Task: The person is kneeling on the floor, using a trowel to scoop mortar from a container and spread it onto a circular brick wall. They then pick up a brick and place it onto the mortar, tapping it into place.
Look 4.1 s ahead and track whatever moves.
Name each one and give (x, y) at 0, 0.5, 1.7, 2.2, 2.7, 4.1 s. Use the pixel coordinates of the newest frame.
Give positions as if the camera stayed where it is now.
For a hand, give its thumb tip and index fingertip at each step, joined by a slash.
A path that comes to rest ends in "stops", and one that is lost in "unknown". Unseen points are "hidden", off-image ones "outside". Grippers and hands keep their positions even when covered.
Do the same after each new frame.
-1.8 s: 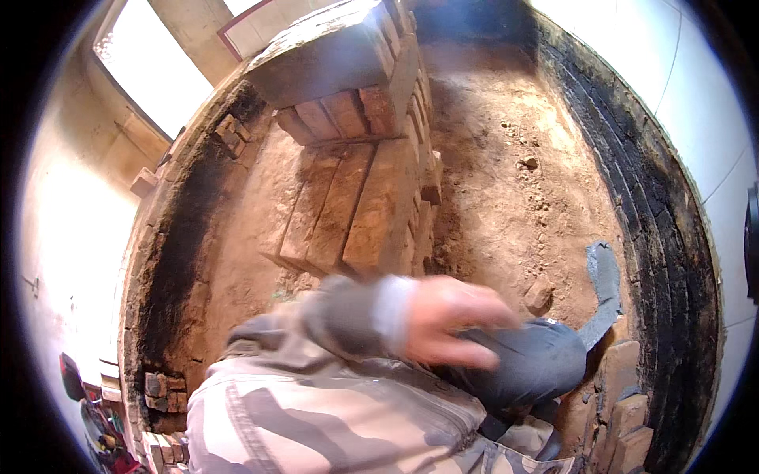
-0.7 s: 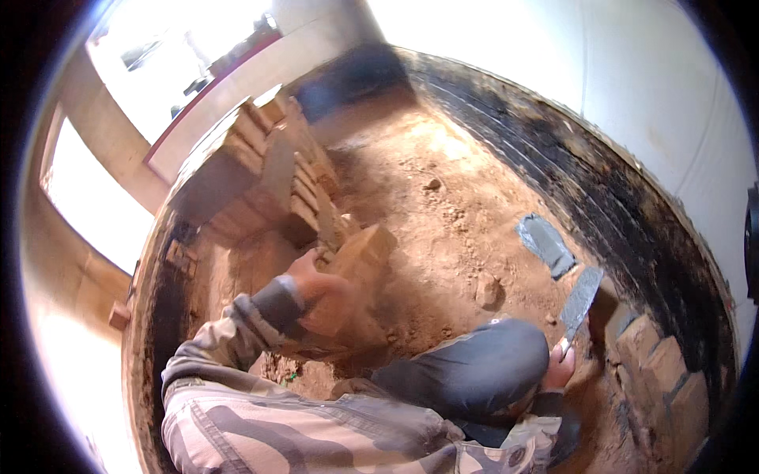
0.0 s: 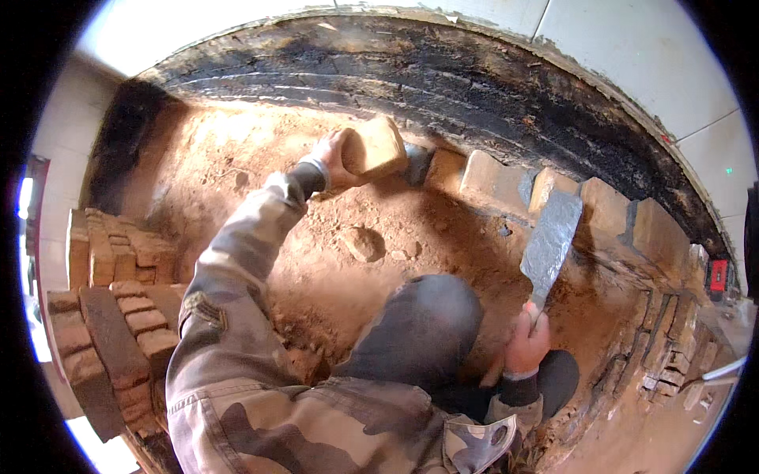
brick trowel with orange handle: (546, 263) (523, 270) (677, 364) outside (455, 458) (482, 195)
reddish clay brick: (372, 149) (389, 153) (431, 160) (381, 152) stops
left hand: (359, 180)/(349, 129) (378, 169)/(399, 136) (417, 163)/(413, 137) (406, 146)/(402, 131) (501, 205)/(495, 191) (530, 396)/(548, 355)
right hand: (527, 312)/(522, 309) (507, 325)/(510, 325) (633, 392)/(627, 388) outside (439, 451)/(428, 451) (510, 218)/(516, 226)

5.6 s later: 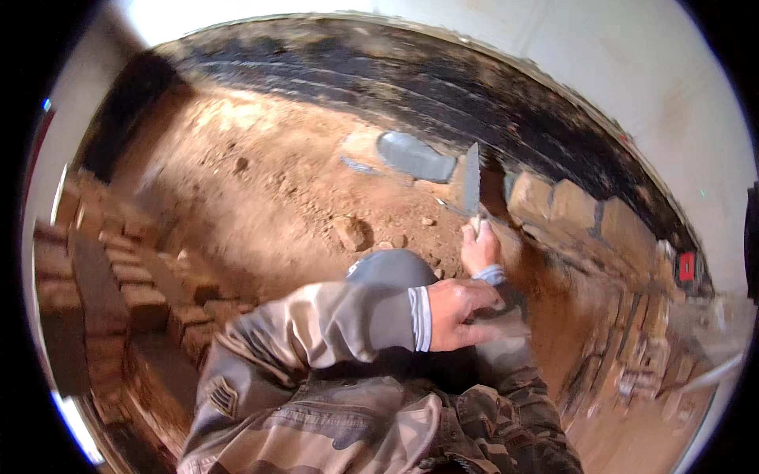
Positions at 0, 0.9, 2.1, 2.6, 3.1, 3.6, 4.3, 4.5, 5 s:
brick trowel with orange handle: (472, 196) (482, 202) (540, 286) (530, 294) (524, 288) (606, 400) outside (423, 473) (432, 459)
tan clay brick: (62, 335) (56, 297) (424, 157) (440, 160) (435, 161) (454, 180) (429, 154) stops
right hand: (470, 223)/(474, 227) (491, 249)/(496, 228) (519, 336)/(517, 331) (510, 343)/(508, 342) (510, 334)/(508, 329) (560, 431)/(558, 431) outside outside (421, 459)/(409, 456)

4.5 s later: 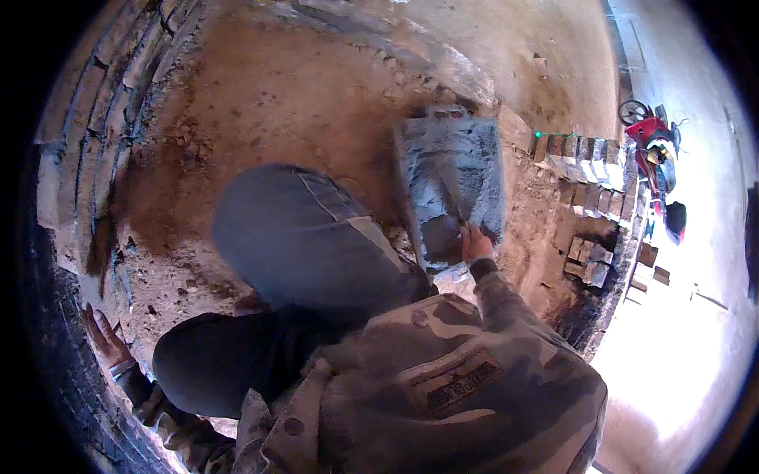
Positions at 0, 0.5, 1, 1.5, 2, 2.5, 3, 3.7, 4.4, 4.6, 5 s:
brick trowel with orange handle: (454, 204) (434, 196) (441, 187) (264, 88) (83, 281) (105, 338) (98, 304) (82, 296) (115, 317) (119, 312) (132, 332)
left hand: (97, 314)/(85, 303) (117, 356)/(100, 307) (202, 341)/(158, 295) (229, 363)/(173, 331) (214, 389)/(155, 356) (214, 421)/(157, 392) (226, 430)/(172, 406) (222, 449)/(192, 435) outside outside outside
right hand: (465, 231)/(469, 228) (433, 213)/(431, 222) (459, 205)/(452, 222) (312, 106)/(327, 103) (87, 259)/(91, 247) (118, 327)/(118, 318) (120, 294)/(122, 291) (116, 276)/(119, 268) (141, 298)/(154, 286) (146, 290)/(155, 281) (149, 310)/(156, 304)

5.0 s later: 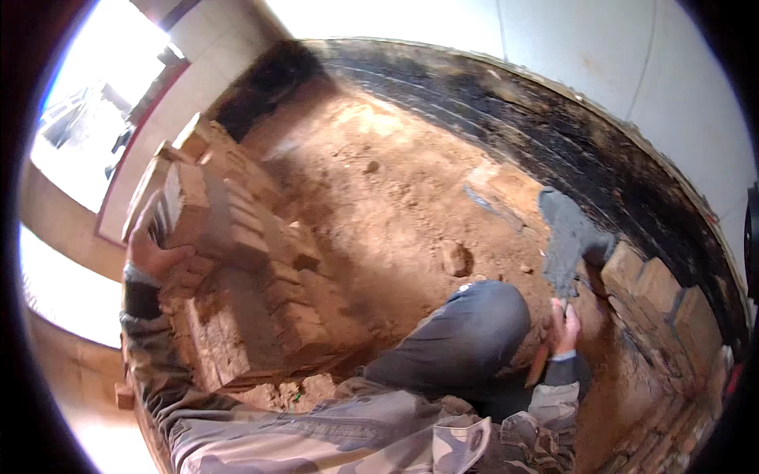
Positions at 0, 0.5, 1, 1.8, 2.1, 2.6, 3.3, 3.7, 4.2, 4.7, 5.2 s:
brick trowel with orange handle: (562, 267) (608, 158) (623, 184) (582, 425) (594, 389) (583, 324) (621, 361) outside outside outside outside
clay brick with gray face: (190, 219) (546, 184) (564, 219) (583, 225) (587, 228) (586, 228) (587, 226) (572, 208) (589, 224) stops
left hand: (199, 245)/(175, 183) (523, 232)/(554, 150) (556, 237)/(577, 190) (580, 253)/(611, 222) (585, 254)/(611, 223) (563, 223)/(561, 190) (563, 223)/(567, 190) (546, 198)/(543, 179) (596, 242)/(598, 227) (586, 372)/(607, 361) (578, 368)/(599, 361)
right hand: (564, 302)/(559, 306) (616, 235)/(583, 248) (596, 273)/(620, 252) (545, 451)/(558, 446) (551, 433)/(565, 427) (565, 373)/(563, 370) (606, 398)/(614, 394) outside outside outside outside

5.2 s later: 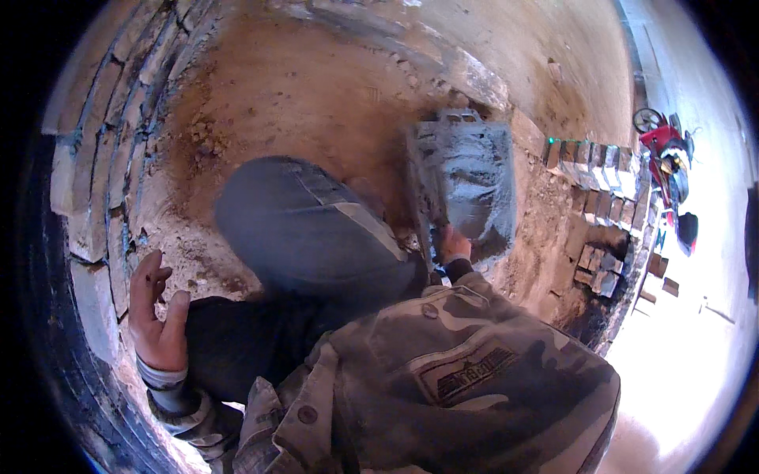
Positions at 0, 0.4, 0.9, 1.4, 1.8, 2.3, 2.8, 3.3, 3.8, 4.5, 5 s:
brick trowel with orange handle: (439, 211) (443, 200) (406, 120) (119, 170) (69, 243) (85, 277) (98, 319) (74, 254) (111, 218) (116, 295) (152, 295)
left hand: (175, 297)/(153, 255) (179, 298)/(153, 260) (247, 326)/(203, 285) (246, 325)/(202, 287) (237, 342)/(193, 302) (236, 364)/(195, 326) (261, 422)/(216, 380) (258, 402)/(210, 356) (248, 387)/(200, 336) (254, 390)/(209, 341) (192, 399)/(185, 388)
right hand: (445, 227)/(447, 232) (441, 224)/(444, 228) (430, 153)/(440, 158) (133, 138)/(152, 124) (71, 204)/(66, 190) (106, 269)/(119, 264) (111, 304)/(129, 315) (96, 232)/(101, 264) (134, 205)/(151, 213) (136, 288)/(152, 289) (181, 275)/(197, 268)

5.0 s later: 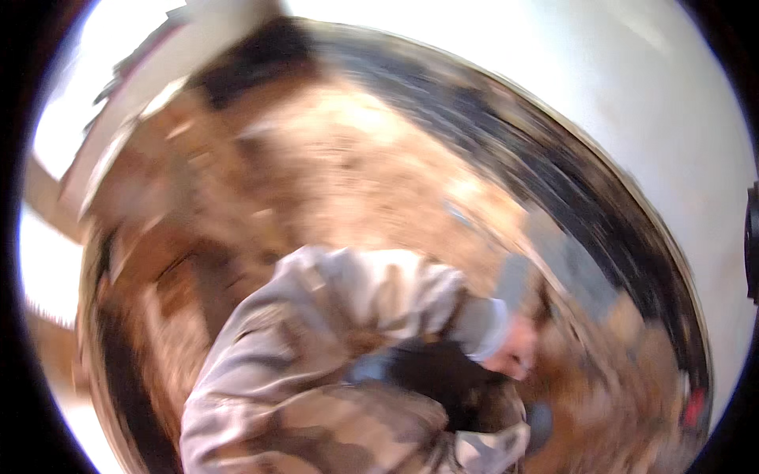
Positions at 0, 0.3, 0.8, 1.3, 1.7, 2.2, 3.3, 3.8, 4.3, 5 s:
brick trowel with orange handle: (510, 290) (518, 276) (513, 280) (514, 275) (553, 243) (589, 271) (628, 402) (612, 380) (638, 396) outside
dusty brown clay brick: (130, 178) (130, 178) (138, 162) (131, 215) (374, 108) (552, 235) (585, 269) (589, 279) (580, 275) (580, 255)
left hand: (510, 375)/(510, 364) (322, 126)/(310, 122) (120, 156)/(114, 156) (131, 222)/(128, 171) (336, 164)/(363, 69) (549, 260)/(569, 202) (576, 300)/(604, 262) (578, 295)/(605, 264) (558, 267)/(565, 235) (560, 239)/(564, 217)
right hand: (502, 329)/(495, 342) (505, 310)/(499, 323) (502, 306)/(497, 320) (510, 305)/(505, 318) (542, 291)/(538, 289) (554, 325)/(579, 309) (594, 423)/(581, 418) (588, 407)/(571, 404) (617, 422)/(598, 419) outside

